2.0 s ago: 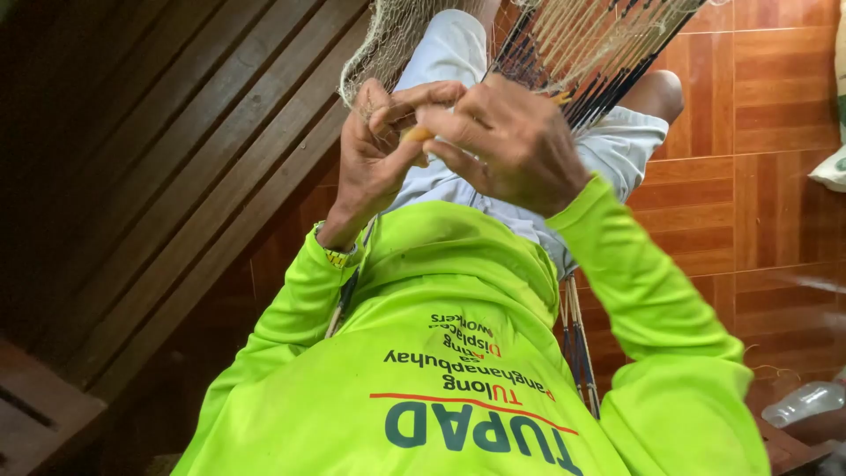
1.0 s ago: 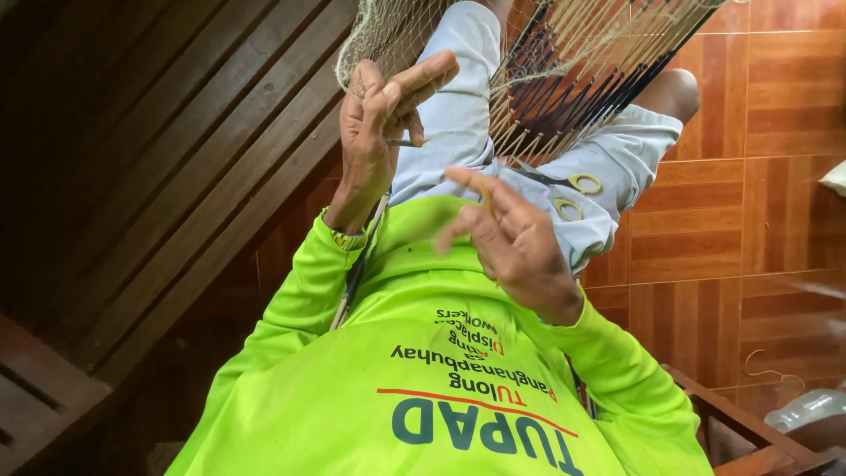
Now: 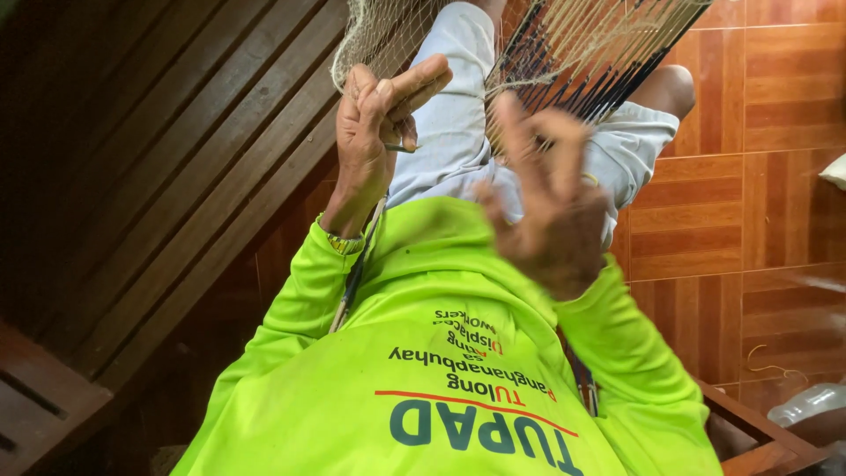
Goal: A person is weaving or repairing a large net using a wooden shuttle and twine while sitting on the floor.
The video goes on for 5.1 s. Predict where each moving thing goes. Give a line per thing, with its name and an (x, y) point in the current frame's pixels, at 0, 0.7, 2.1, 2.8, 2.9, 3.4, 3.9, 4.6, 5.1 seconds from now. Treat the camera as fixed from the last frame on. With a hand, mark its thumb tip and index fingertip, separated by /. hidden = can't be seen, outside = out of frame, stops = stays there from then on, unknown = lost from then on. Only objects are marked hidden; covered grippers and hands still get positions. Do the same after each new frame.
yellow wooden netting shuttle: (545, 165) (522, 115) (510, 98) (473, 131) (456, 138) (290, 321) (173, 328) (526, 92) (513, 91)
pale mesh fishing net: (381, 32) (397, 28) (388, 57) (398, 52) (399, 50) (403, 47) (399, 41) (390, 39) (388, 44)
small flat mesh gauge stick: (400, 148) (404, 153) (401, 152) (409, 158) (411, 157) (420, 153) (425, 142) (409, 153) (409, 154)
left hand: (389, 82)/(372, 102) (392, 87)/(380, 105) (404, 86)/(385, 106) (414, 101)/(396, 111) (421, 103)/(407, 117) (425, 120)/(395, 109) (439, 108)/(398, 104) (416, 93)/(385, 106) (417, 93)/(384, 106)
right hand: (479, 181)/(509, 98) (513, 115)/(484, 95) (499, 101)/(480, 100) (442, 133)/(444, 128) (419, 135)/(429, 132) (313, 309)/(255, 311) (195, 326)/(133, 341) (488, 72)/(495, 85) (466, 85)/(455, 80)

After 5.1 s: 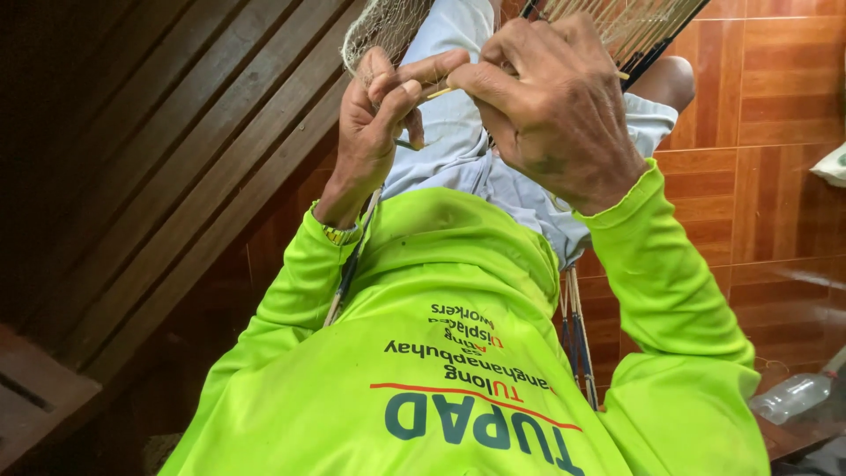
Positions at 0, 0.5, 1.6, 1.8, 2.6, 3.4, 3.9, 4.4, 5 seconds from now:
yellow wooden netting shuttle: (516, 82) (476, 103) (560, 116) (565, 108) (508, 111) (541, 220) (533, 155) (494, 210) (485, 222)
pale mesh fishing net: (386, 29) (391, 27) (381, 29) (381, 28) (381, 32) (379, 33) (386, 20) (394, 16) (398, 11)
left hand: (416, 82)/(380, 95) (424, 87)/(394, 107) (404, 69)/(376, 88) (405, 70)/(376, 91) (414, 80)/(380, 93) (417, 71)/(373, 90) (411, 70)/(377, 96) (413, 68)/(389, 96) (409, 62)/(387, 87)
right hand: (467, 74)/(455, 69) (439, 113)/(440, 79) (481, 147)/(510, 108) (498, 117)/(512, 95) (454, 108)/(461, 93) (578, 264)/(560, 221) (491, 153)/(496, 117) (461, 191)/(447, 171) (452, 201)/(438, 177)

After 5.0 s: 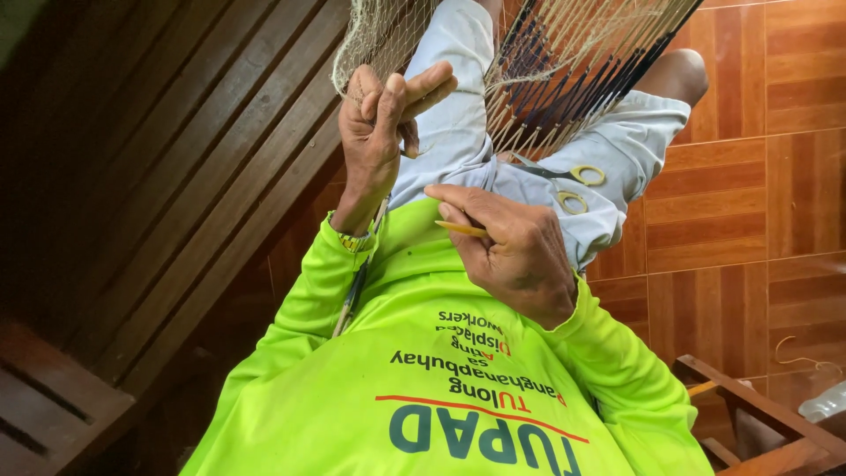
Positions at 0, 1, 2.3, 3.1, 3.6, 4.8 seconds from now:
yellow wooden netting shuttle: (478, 233) (476, 240) (446, 243) (478, 172) (484, 119) (487, 118)
pale mesh fishing net: (383, 34) (387, 43) (379, 31) (367, 27) (371, 33) (376, 36)
left hand: (397, 81)/(378, 106) (405, 90)/(391, 122) (409, 129)/(371, 123) (390, 106)/(358, 116) (396, 106)/(362, 119) (404, 113)/(369, 118)
right hand: (445, 214)/(430, 191) (437, 209)/(421, 178) (407, 228)/(388, 191) (445, 190)/(422, 163) (473, 128)/(446, 91) (454, 113)/(439, 107)

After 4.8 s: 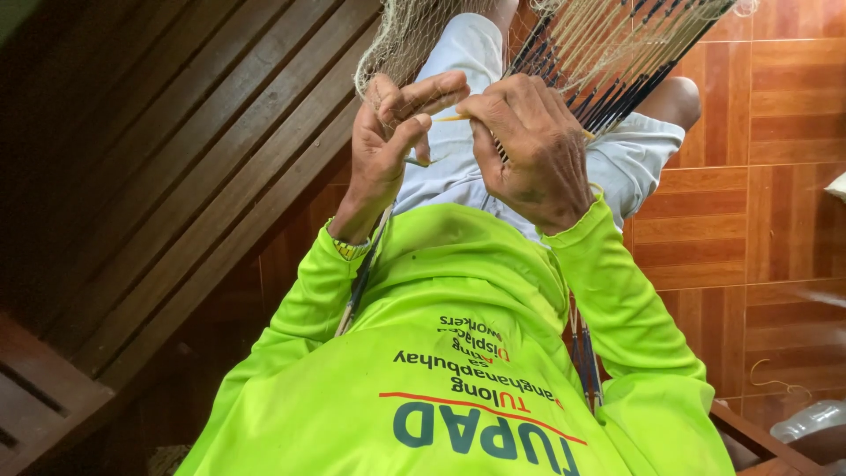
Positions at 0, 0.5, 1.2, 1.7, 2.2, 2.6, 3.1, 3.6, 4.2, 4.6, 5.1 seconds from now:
yellow wooden netting shuttle: (509, 124) (511, 135) (489, 256) (426, 325) (425, 315) (519, 178) (530, 186) (516, 147) (516, 146) (520, 145) (528, 148)
pale mesh fishing net: (407, 40) (402, 35) (397, 24) (401, 21) (397, 21) (398, 17) (405, 14) (409, 15) (400, 29) (405, 26) (412, 24)
left hand: (427, 115)/(392, 117) (431, 117)/(391, 111) (422, 117)/(383, 105) (433, 106)/(382, 101) (418, 111)/(374, 104) (420, 115)/(380, 105) (428, 114)/(386, 106) (427, 90)/(395, 109) (415, 88)/(385, 112) (413, 89)/(389, 115) (422, 86)/(403, 112)
right hand: (477, 117)/(464, 111) (495, 137)/(469, 133) (475, 265)/(446, 265) (417, 346)/(387, 345) (414, 330)/(388, 333) (483, 194)/(482, 158) (486, 179)/(470, 175) (480, 119)/(451, 119) (472, 126)/(472, 134) (476, 125)/(476, 135) (481, 129)/(481, 140)

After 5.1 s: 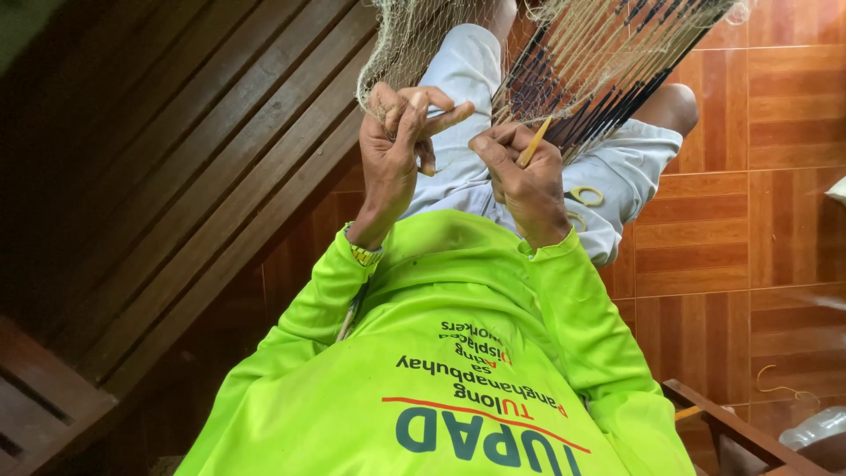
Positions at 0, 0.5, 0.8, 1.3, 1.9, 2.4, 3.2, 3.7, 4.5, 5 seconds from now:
yellow wooden netting shuttle: (525, 157) (519, 165) (544, 203) (533, 228) (540, 212) (484, 237) (522, 161) (570, 211) (470, 235) (429, 230)
left hand: (420, 99)/(402, 124) (419, 95)/(396, 121) (415, 98)/(402, 124) (419, 101)/(402, 128) (413, 102)/(402, 126) (413, 109)/(393, 128) (408, 134)/(383, 135) (410, 131)/(379, 130) (423, 140)/(387, 135) (424, 117)/(381, 130)
right hand: (478, 139)/(478, 150) (476, 146)/(467, 150) (488, 174)/(477, 183) (482, 192)/(462, 175) (480, 163)/(464, 160) (434, 217)/(426, 186) (517, 168)/(511, 127) (565, 208)/(553, 167) (446, 216)/(424, 189) (405, 215)/(395, 189)

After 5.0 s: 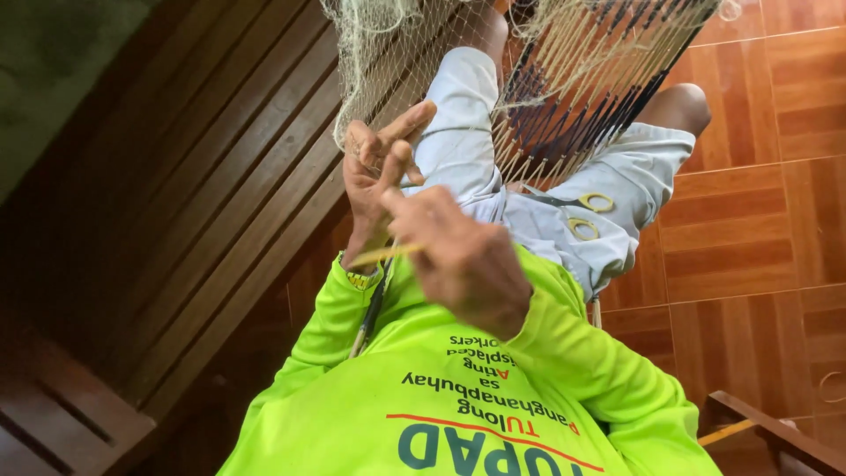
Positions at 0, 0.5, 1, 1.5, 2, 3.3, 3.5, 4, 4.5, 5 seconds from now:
yellow wooden netting shuttle: (416, 247) (468, 169) (493, 164) (497, 172) (476, 187) (469, 182) (469, 173) (472, 180) (469, 174) (442, 187)
pale mesh fishing net: (394, 59) (391, 71) (389, 73) (385, 72) (383, 73) (381, 75) (381, 77) (379, 80) (387, 80) (404, 79)
small flat mesh gauge stick: hidden hidden (412, 189) (407, 185) (406, 187) (401, 191) (401, 193) (400, 195) (404, 202) (424, 207)
left hand: (413, 140)/(374, 156) (405, 150)/(381, 160) (394, 147)/(379, 157) (383, 140)/(374, 153) (380, 140)/(374, 154) (360, 129)/(385, 144) (362, 130)/(413, 149) (354, 131)/(422, 142) (363, 127)/(394, 164) (394, 139)/(416, 157)
right hand: (392, 234)/(382, 211) (439, 155)/(434, 146) (466, 154)/(470, 136) (502, 165)/(479, 156) (468, 185)/(456, 166) (461, 178)/(449, 167) (460, 172)/(448, 165) (469, 178)/(453, 167) (466, 171)/(452, 162) (419, 193)/(423, 153)

